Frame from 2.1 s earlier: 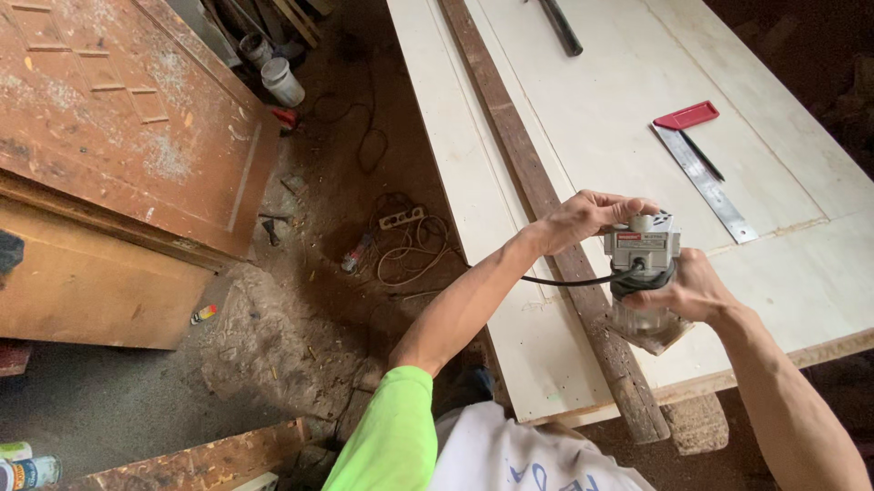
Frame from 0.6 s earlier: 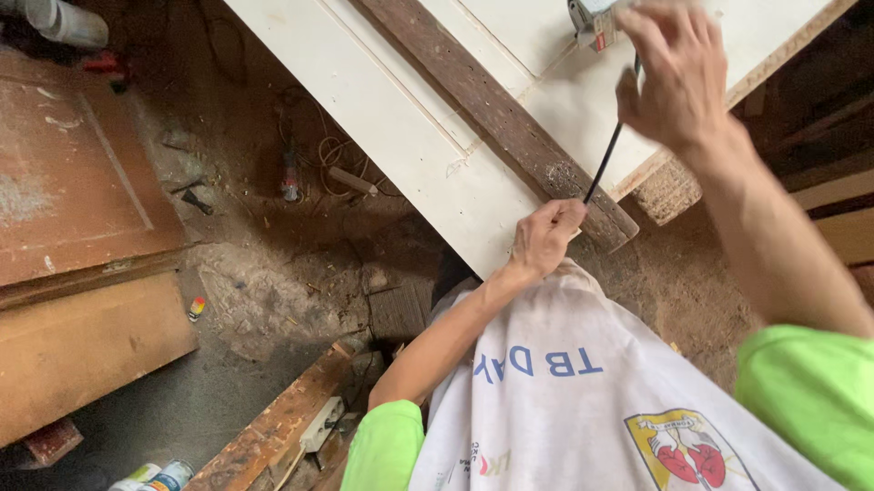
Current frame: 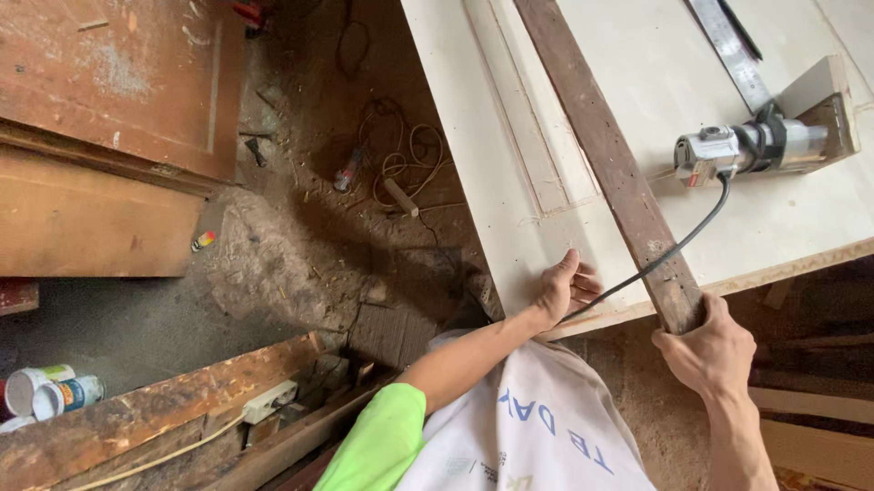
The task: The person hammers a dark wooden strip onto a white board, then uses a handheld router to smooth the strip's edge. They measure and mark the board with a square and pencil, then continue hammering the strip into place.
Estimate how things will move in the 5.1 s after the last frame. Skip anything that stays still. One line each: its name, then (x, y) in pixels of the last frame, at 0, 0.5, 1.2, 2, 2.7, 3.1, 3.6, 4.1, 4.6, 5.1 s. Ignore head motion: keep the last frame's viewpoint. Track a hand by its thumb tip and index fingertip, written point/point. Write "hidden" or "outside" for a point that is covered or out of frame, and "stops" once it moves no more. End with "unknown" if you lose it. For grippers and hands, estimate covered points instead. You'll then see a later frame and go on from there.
long dark wooden strip: (594, 130) (507, 118) (569, 70) (541, 58) (541, 58) (541, 58) (541, 58) (541, 58) (541, 58) outside
left hand: (570, 256)/(592, 277) (552, 221)/(551, 221) (642, 203)/(633, 198) (582, 235)/(556, 247) (384, 88)/(391, 115) (352, 18)/(360, 42) outside outside outside outside
right hand: (656, 343)/(692, 311) (571, 370)/(611, 328) (664, 354)/(714, 308) (724, 306)/(758, 299) (462, 103)/(488, 85) outside outside outside outside outside

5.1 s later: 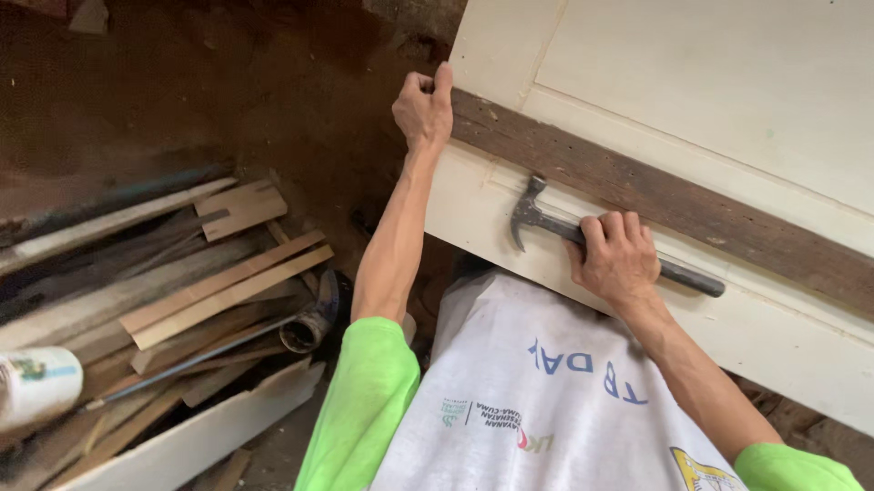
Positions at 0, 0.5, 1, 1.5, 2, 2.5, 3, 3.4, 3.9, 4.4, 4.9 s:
long dark wooden strip: (683, 198) (665, 163) (658, 191) (632, 176) (630, 212) outside outside outside outside outside outside
black claw hammer: (604, 248) (583, 242) (549, 157) (533, 128) (552, 150) (696, 332) (833, 453) outside outside outside outside
left hand: (445, 69)/(437, 92) (440, 24)/(448, 49) (430, 46)/(421, 79) (418, 50)/(420, 86) (420, 65)/(417, 96) outside (805, 311)/(804, 297) outside outside outside outside
right hand: (570, 241)/(587, 227) (587, 240)/(585, 242) (532, 132)/(547, 82) (502, 108)/(498, 62) (524, 127)/(527, 85) (708, 290)/(758, 257) (854, 433)/outside outside outside outside outside

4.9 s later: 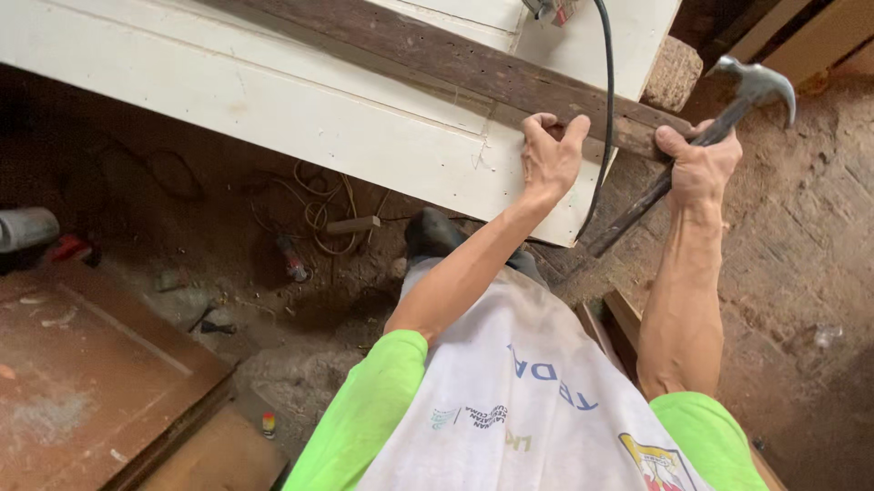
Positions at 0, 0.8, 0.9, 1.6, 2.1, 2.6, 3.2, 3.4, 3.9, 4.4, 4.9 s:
silver handheld router: (549, 8) (549, 8) (549, 8) (549, 8) outside outside outside outside outside outside outside
long dark wooden strip: (423, 52) outside outside outside outside outside outside outside stops
black claw hammer: (690, 153) (755, 117) (824, 65) outside outside outside outside outside outside (552, 35) (575, 49)
left hand: (587, 125)/(552, 123) (581, 89)/(595, 84) (580, 92)/(588, 81) (580, 85)/(590, 72) (591, 58)/(587, 78) (607, 40)/(554, 79) outside (527, 38)/(477, 35) (507, 67)/(474, 51) (491, 47)/(453, 48) (513, 41)/(490, 26)
right hand: (662, 133)/(696, 134) (761, 66)/(763, 35) outside/(810, 11) outside outside outside outside outside outside (515, 56)/(523, 20) outside

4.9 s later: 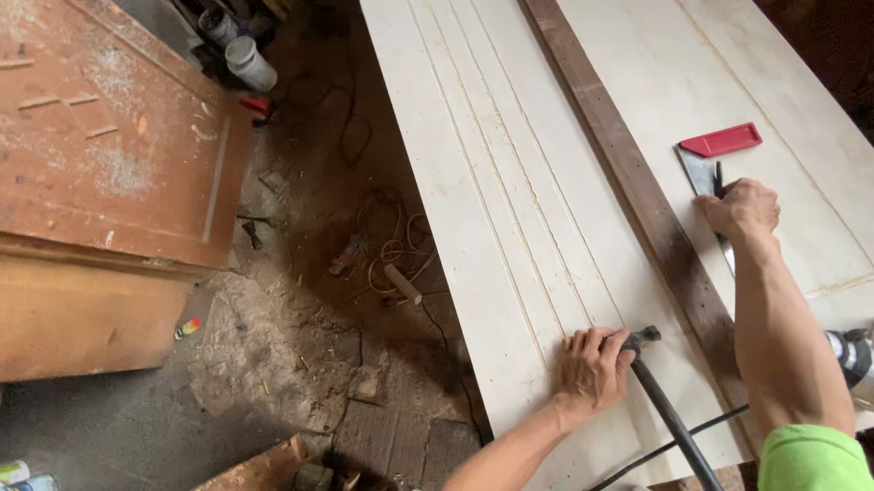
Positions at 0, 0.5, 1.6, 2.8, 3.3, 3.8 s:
black claw hammer: (662, 405) (586, 401) (550, 387) stops
steel try square with red handle: (702, 175) (670, 141) (519, 346) (518, 348) (521, 350) (509, 329)
black pencil: (718, 191) (708, 151) (691, 327) (667, 320) (665, 324) (689, 323)
left hand: (630, 352)/(625, 328) (528, 327)/(541, 316) (486, 342)/(436, 320) (482, 345)/(447, 324) (483, 343)/(444, 320) (468, 331)/(440, 312)
right hand: (698, 200)/(722, 203) (699, 166)/(690, 168) (657, 311)/(670, 313) (636, 308)/(638, 303) (638, 305)/(638, 306) (657, 300)/(657, 296)

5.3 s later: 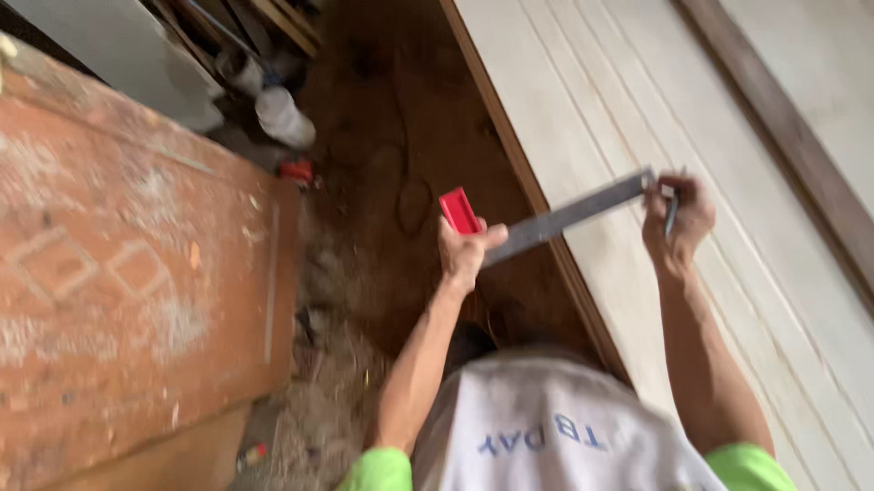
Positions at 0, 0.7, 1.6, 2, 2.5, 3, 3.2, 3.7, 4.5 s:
steel try square with red handle: (539, 229) (460, 7) outside outside outside outside outside outside hidden
black pencil: (673, 207) outside outside outside outside outside outside outside hidden
left hand: (506, 232)/(472, 215) outside outside outside outside outside outside outside outside
right hand: (661, 183)/(664, 178) outside outside outside outside outside outside outside unknown

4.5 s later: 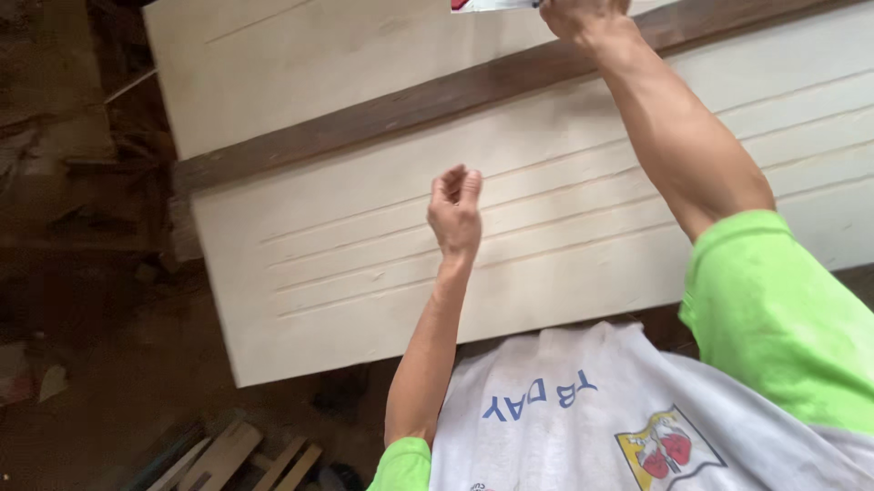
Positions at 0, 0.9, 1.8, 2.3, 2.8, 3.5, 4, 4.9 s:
long dark wooden strip: (526, 71) (526, 71) (526, 71) outside (653, 68) (736, 87) (589, 154) (397, 209)
black claw hammer: hidden hidden hidden outside outside outside (605, 65) (431, 120)
left hand: (471, 173)/(463, 167) (707, 148)/(689, 146) outside (754, 5)/outside (792, 58)/(710, 40) (820, 91)/(738, 65) (631, 167)/(601, 164) (212, 290)/(211, 290)

